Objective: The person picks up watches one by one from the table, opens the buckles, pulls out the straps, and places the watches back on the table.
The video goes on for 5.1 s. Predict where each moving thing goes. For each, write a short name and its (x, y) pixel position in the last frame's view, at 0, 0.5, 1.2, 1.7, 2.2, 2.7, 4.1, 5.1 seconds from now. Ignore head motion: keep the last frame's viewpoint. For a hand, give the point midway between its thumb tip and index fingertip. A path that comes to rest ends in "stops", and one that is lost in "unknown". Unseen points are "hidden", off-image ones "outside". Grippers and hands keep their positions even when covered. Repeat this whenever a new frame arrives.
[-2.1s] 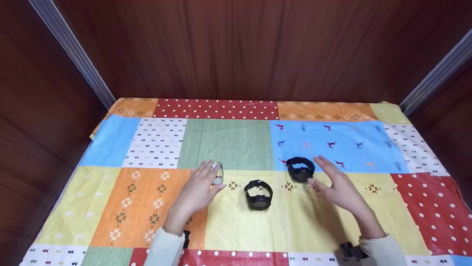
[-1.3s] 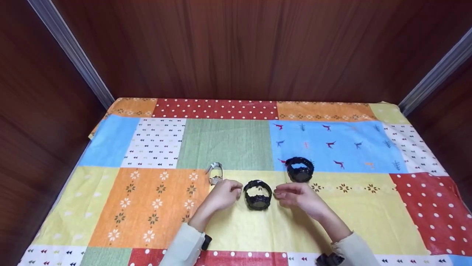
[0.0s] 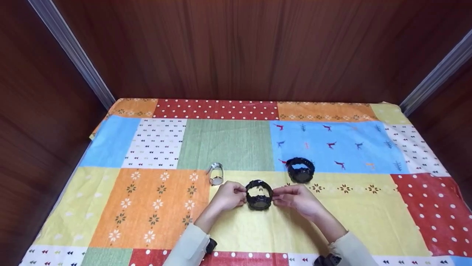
black digital wristwatch: (259, 196) (259, 187) (259, 174) (259, 175) (261, 174) (263, 173) (265, 178) (265, 180)
left hand: (249, 192) (252, 184) (250, 170) (251, 169) (255, 169) (259, 166) (263, 168) (268, 170)
right hand: (280, 193) (279, 183) (278, 170) (278, 172) (276, 166) (277, 167) (270, 169) (270, 171)

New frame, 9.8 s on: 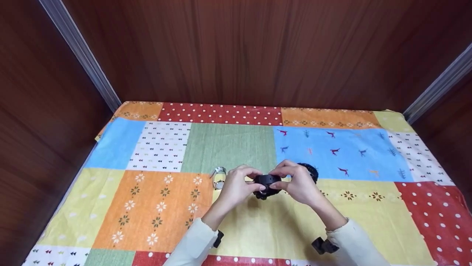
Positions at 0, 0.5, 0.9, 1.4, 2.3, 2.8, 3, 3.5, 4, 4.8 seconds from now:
right hand: (273, 178) (273, 177) (275, 177) (281, 177) (284, 177) stops

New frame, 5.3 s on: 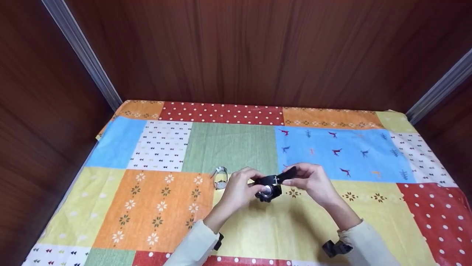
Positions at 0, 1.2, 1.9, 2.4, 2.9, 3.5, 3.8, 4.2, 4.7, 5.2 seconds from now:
left hand: (269, 181) (278, 177) (279, 176) (277, 174) (278, 174) (279, 176) (278, 177) (275, 176) (271, 176) (271, 176)

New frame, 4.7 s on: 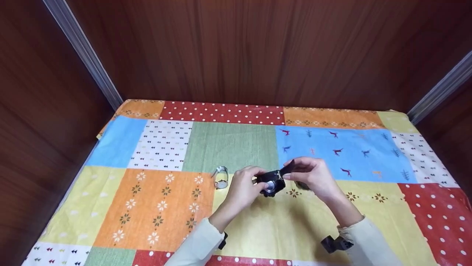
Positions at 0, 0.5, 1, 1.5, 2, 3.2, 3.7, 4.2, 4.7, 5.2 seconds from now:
right hand: (287, 169) (282, 177) (280, 181) (281, 182) (281, 183) (282, 183) stops

